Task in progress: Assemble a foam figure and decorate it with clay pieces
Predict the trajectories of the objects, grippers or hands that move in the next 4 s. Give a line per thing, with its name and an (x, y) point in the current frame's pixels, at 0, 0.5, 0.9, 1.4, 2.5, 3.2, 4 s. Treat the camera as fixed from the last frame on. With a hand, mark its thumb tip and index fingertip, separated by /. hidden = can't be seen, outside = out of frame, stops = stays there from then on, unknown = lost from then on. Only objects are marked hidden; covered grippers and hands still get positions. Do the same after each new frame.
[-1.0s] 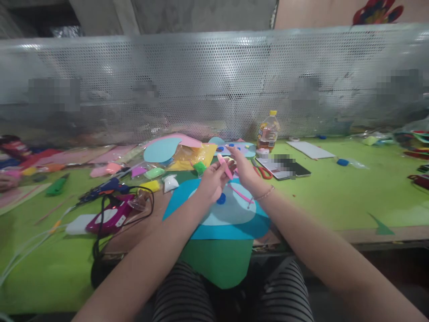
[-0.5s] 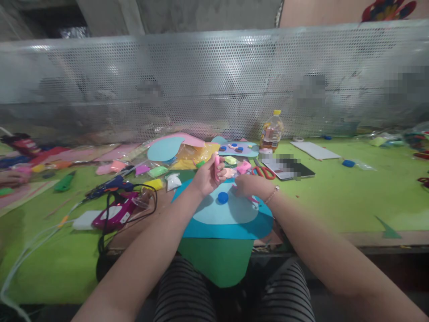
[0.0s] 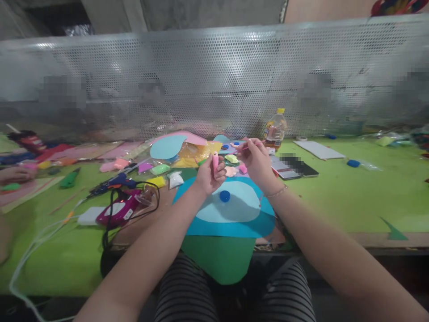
thin pink sculpting tool: (242, 146) (231, 157) (232, 161) stops
right hand: (248, 140)/(247, 146) (233, 156)/(229, 157) (232, 163)/(226, 162) stops

